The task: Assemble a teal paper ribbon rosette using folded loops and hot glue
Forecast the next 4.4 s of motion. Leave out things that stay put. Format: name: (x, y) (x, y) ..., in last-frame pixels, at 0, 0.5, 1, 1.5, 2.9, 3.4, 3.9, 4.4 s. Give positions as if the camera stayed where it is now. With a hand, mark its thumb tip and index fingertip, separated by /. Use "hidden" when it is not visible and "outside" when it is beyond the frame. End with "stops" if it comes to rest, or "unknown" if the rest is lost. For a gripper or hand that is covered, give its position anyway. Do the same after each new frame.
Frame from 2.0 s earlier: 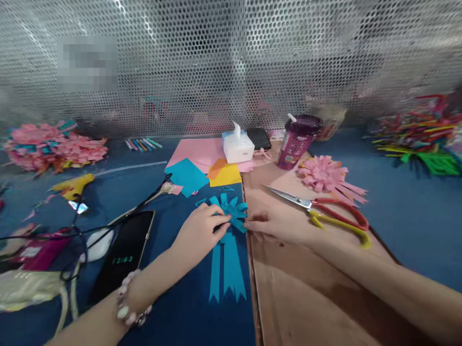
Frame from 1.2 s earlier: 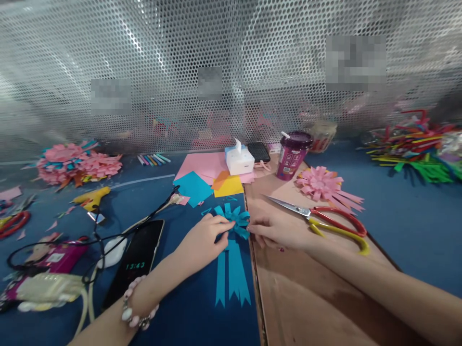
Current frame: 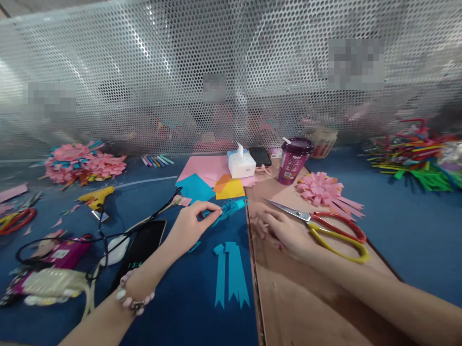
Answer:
left hand: (220, 212)/(221, 214) (213, 202)/(213, 205) (216, 206)/(217, 209) (214, 205)/(216, 208) (215, 207)/(217, 209) stops
right hand: (256, 211)/(255, 221) (259, 221)/(253, 219) (231, 232)/(229, 228) (235, 223)/(235, 224) (237, 237)/(232, 230) (237, 236)/(231, 230) (236, 235)/(237, 236) (238, 234)/(236, 232)

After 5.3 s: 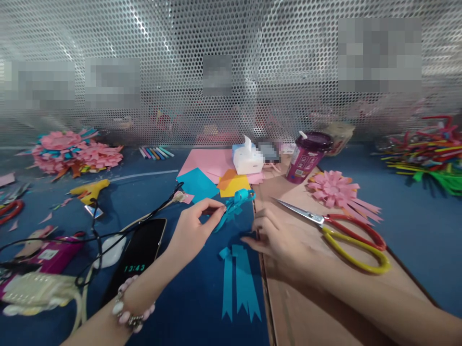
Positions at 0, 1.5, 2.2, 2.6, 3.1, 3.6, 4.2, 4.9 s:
teal paper loop rosette: (234, 208) (240, 214) (243, 218) (244, 220) (246, 227) (246, 230) (246, 233) (246, 235)
left hand: (223, 209)/(225, 211) (228, 216)/(230, 218) (231, 219)/(233, 222) (232, 221)/(235, 223) (235, 224)/(238, 227) (238, 225)/(239, 230) (241, 228)/(240, 234) (241, 227)/(240, 233)
right hand: (247, 236)/(251, 233) (254, 229)/(259, 232) (254, 228)/(259, 231) (263, 223)/(252, 222) (256, 230)/(260, 232) (257, 230)/(251, 225) (257, 228)/(255, 227) (258, 229)/(253, 228)

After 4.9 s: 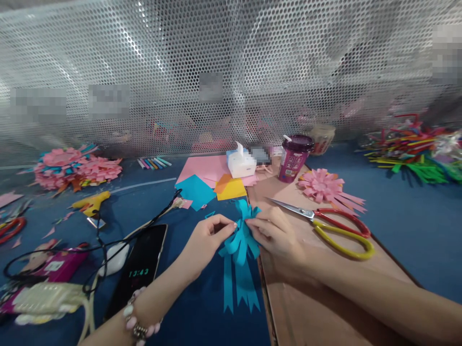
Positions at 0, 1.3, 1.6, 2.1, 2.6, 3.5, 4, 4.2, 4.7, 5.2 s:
teal paper loop rosette: (241, 232) (238, 223) (241, 227) (246, 238) (248, 235) (242, 217) (239, 218) (237, 219) (231, 220) (231, 230)
left hand: (237, 224)/(236, 231) (231, 216)/(228, 223) (231, 217)/(228, 225) (238, 227)/(236, 234) (242, 232)/(241, 232) (229, 234)/(242, 230) (229, 215)/(226, 200) (230, 219)/(227, 205) (223, 219)/(221, 208) (223, 221)/(224, 214)
right hand: (252, 225)/(247, 224) (306, 218)/(305, 223) (281, 216)/(297, 224) (248, 230)/(242, 207) (251, 226)/(250, 191) (251, 215)/(247, 208) (248, 219)/(245, 205) (250, 212)/(245, 203) (246, 243)/(241, 237) (241, 249)/(239, 245)

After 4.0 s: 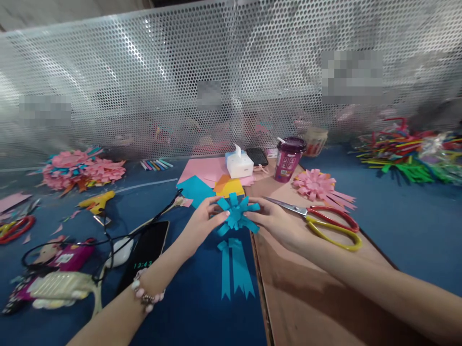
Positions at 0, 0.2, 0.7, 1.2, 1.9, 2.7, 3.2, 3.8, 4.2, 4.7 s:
teal paper loop rosette: (236, 213) (234, 214) (228, 216) (228, 225) (229, 225) stops
left hand: (227, 210)/(224, 198) (227, 214)/(225, 202) (221, 215)/(219, 205) (221, 217)/(222, 211) (222, 260)/(223, 234) (227, 247)/(223, 238) (226, 242)/(226, 240) (227, 242)/(225, 239) (225, 239)/(224, 234) (224, 241)/(222, 238)
right hand: (243, 213)/(242, 201) (245, 207)/(241, 200) (242, 236)/(238, 230) (237, 242)/(236, 239) (239, 239)/(239, 239) (239, 240)/(238, 239) (239, 240)/(238, 238) (239, 237)/(238, 237) (240, 238)/(238, 237) (234, 229)/(234, 227)

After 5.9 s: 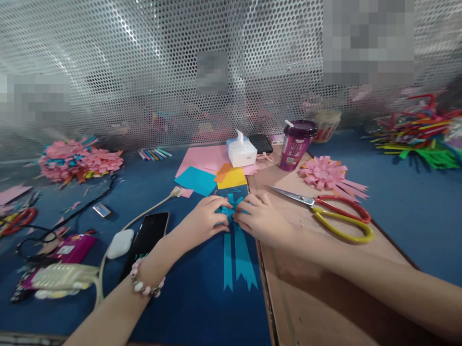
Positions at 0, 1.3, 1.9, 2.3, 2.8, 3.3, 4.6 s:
left hand: (229, 228)/(226, 228) (228, 232)/(232, 215) (228, 229)/(233, 218) (228, 232)/(234, 217) (221, 238)/(223, 196) (226, 226)/(228, 223) (228, 210)/(231, 213)
right hand: (236, 218)/(241, 220) (246, 226)/(241, 223) (241, 226)/(238, 223) (247, 224)/(241, 217) (252, 220)/(245, 209) (252, 220)/(244, 214) (243, 217)/(240, 221)

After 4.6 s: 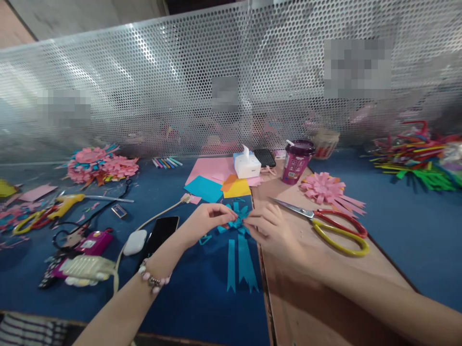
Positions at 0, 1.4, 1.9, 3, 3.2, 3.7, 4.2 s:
left hand: (235, 216)/(236, 219) (239, 219)/(239, 221) (243, 223)/(242, 227) (245, 227)/(244, 231) (240, 221)/(241, 223) (232, 216)/(237, 226) (231, 251)/(239, 239)
right hand: (247, 223)/(245, 227) (246, 227)/(244, 224) (248, 228)/(246, 228) (251, 228)/(251, 236) (253, 226)/(250, 232) (253, 221)/(249, 225) (256, 214)/(252, 218)

